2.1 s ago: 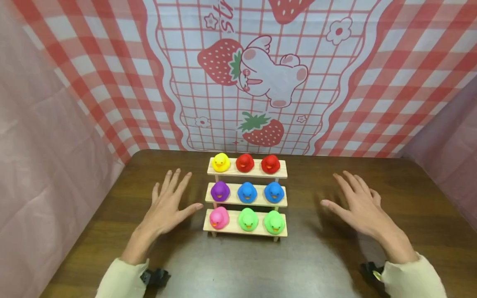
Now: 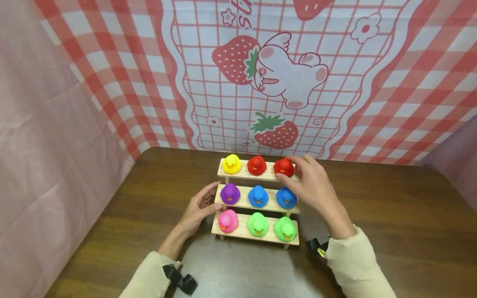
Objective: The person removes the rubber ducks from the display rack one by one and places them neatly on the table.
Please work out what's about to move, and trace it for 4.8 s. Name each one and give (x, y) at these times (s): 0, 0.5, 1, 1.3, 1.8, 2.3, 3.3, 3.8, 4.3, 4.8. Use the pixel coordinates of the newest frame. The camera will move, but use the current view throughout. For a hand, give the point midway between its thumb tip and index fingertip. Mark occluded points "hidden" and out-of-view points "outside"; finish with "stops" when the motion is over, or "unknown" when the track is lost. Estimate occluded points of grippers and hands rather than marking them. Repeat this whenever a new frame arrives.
red rubber duck: (284, 168) (284, 168) (293, 167) (299, 167) (311, 168) (322, 171) (330, 181) (333, 187) (332, 191) (330, 195)
right hand: (285, 167) (286, 167) (294, 166) (300, 167) (312, 168) (323, 172) (332, 181) (335, 186) (335, 190) (332, 194)

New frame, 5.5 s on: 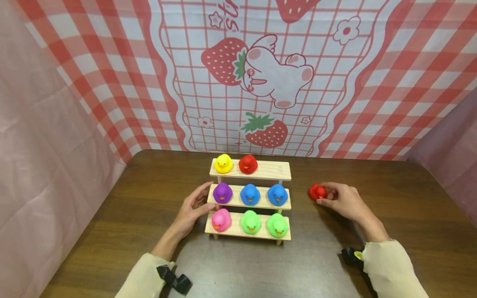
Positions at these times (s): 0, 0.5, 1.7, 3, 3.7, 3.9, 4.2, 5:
right hand: (322, 193) (323, 193) (315, 177) (280, 173) (263, 164) (259, 163) (255, 163) (250, 163)

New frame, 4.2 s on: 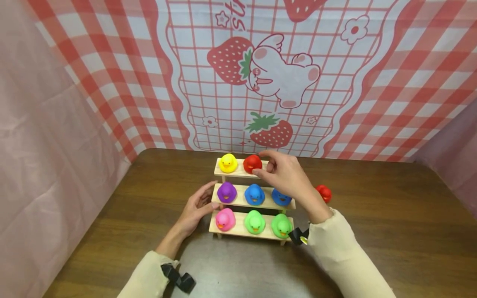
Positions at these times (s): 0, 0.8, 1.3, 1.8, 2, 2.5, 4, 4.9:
red rubber duck: (253, 164) (253, 164) (253, 164) (258, 163) (263, 162) (273, 163) (308, 169) (335, 175)
right hand: (260, 163) (254, 163) (254, 163) (260, 162) (264, 161) (274, 163) (312, 169) (338, 176)

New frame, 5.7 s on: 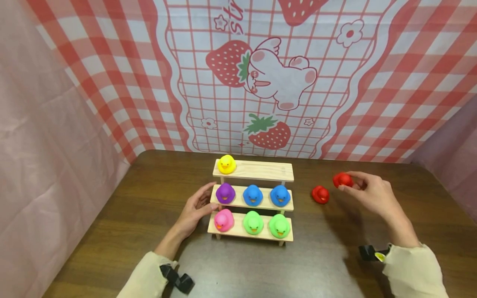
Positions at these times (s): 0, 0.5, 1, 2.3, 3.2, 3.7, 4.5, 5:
red rubber duck: (343, 181) (343, 187) (341, 194) (339, 197) stops
right hand: (346, 181) (345, 186) (344, 192) (342, 198) (340, 183) (330, 180) (300, 176) (286, 172)

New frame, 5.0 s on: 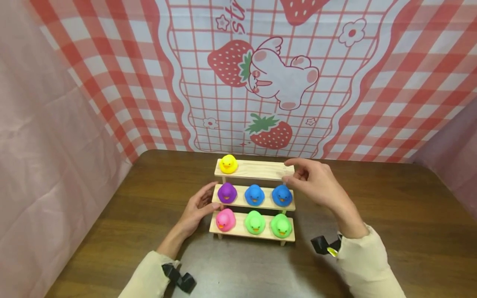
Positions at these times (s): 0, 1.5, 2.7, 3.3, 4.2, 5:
yellow rubber duck: (228, 165) (228, 165) (229, 164) (229, 163) (235, 162) (254, 162)
right hand: (287, 172) (246, 160) (231, 162) (230, 163) (237, 161) (257, 162)

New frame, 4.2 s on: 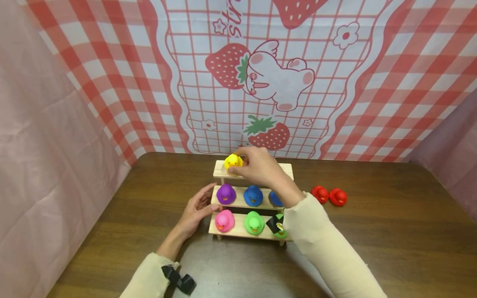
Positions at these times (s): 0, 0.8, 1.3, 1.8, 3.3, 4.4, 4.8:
yellow rubber duck: (233, 163) (253, 163) (266, 164) (278, 167) (326, 179) (356, 188) (358, 190)
right hand: (235, 162) (255, 163) (268, 164) (281, 167) (329, 180) (358, 187) (361, 189)

